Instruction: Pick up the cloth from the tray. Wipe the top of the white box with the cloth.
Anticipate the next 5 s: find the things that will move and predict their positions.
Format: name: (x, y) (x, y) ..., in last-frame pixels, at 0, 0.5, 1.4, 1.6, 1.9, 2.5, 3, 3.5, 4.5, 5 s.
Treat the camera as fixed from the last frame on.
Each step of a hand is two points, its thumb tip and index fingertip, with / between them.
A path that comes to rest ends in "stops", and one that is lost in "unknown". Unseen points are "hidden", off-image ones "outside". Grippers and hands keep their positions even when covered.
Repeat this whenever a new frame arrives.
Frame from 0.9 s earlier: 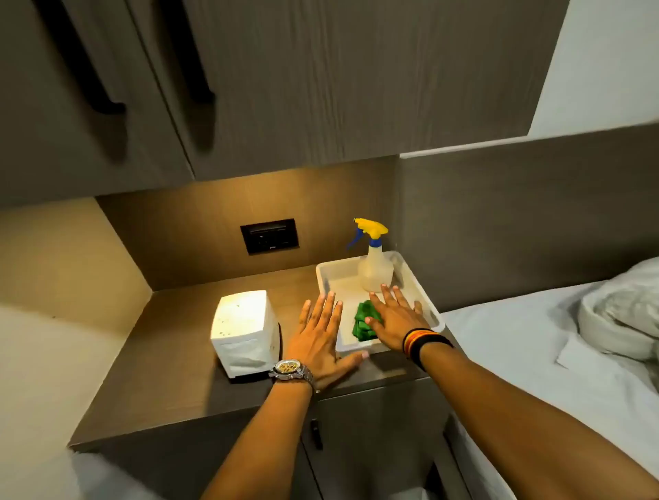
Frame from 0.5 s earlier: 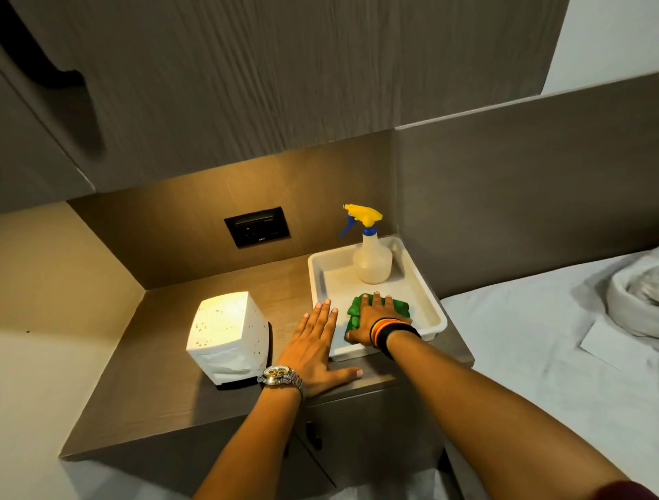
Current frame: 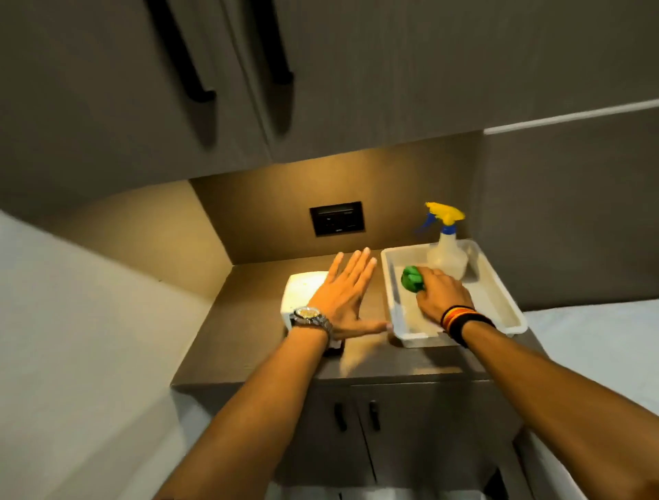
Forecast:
green cloth: (416, 279) (283, 291) (292, 292) (295, 292) (295, 291) (299, 296) (286, 300) (285, 291) (292, 299) (342, 314)
left hand: (391, 324)/(372, 257) (301, 336)/(272, 274) (326, 328)/(292, 282) (332, 329)/(287, 283) (331, 328)/(290, 284) (334, 324)/(284, 286) (333, 325)/(282, 289) (337, 327)/(286, 289) (338, 330)/(289, 291) (308, 337)/(278, 275)
right hand: (424, 292)/(418, 272) (316, 292)/(294, 270) (321, 305)/(303, 279) (320, 307)/(305, 278) (309, 307)/(304, 277) (333, 308)/(310, 293) (322, 308)/(298, 292) (316, 295)/(299, 281) (336, 305)/(305, 300) (361, 315)/(356, 286)

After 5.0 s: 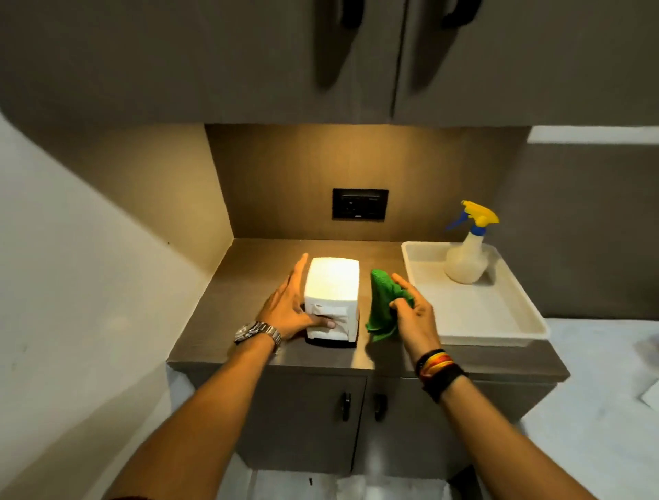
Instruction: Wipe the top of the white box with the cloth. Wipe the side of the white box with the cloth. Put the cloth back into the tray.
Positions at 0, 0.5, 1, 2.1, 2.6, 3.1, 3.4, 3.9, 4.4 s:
green cloth: (386, 303) (370, 311) (367, 304) (365, 304) (366, 287) (365, 304) (365, 284) (426, 276) (465, 306)
left hand: (337, 324)/(305, 254) (353, 320)/(357, 255) (352, 327)/(355, 255) (352, 325)/(355, 255) (355, 326)/(358, 259) (350, 326)/(356, 255) (352, 325)/(355, 255) (352, 329)/(356, 254) (456, 364)/(431, 290)
right hand: (395, 306)/(391, 276) (370, 322)/(377, 293) (356, 321)/(383, 287) (357, 326)/(375, 289) (360, 310)/(374, 273) (351, 331)/(383, 287) (362, 307)/(378, 268) (431, 299)/(437, 253) (443, 323)/(456, 297)

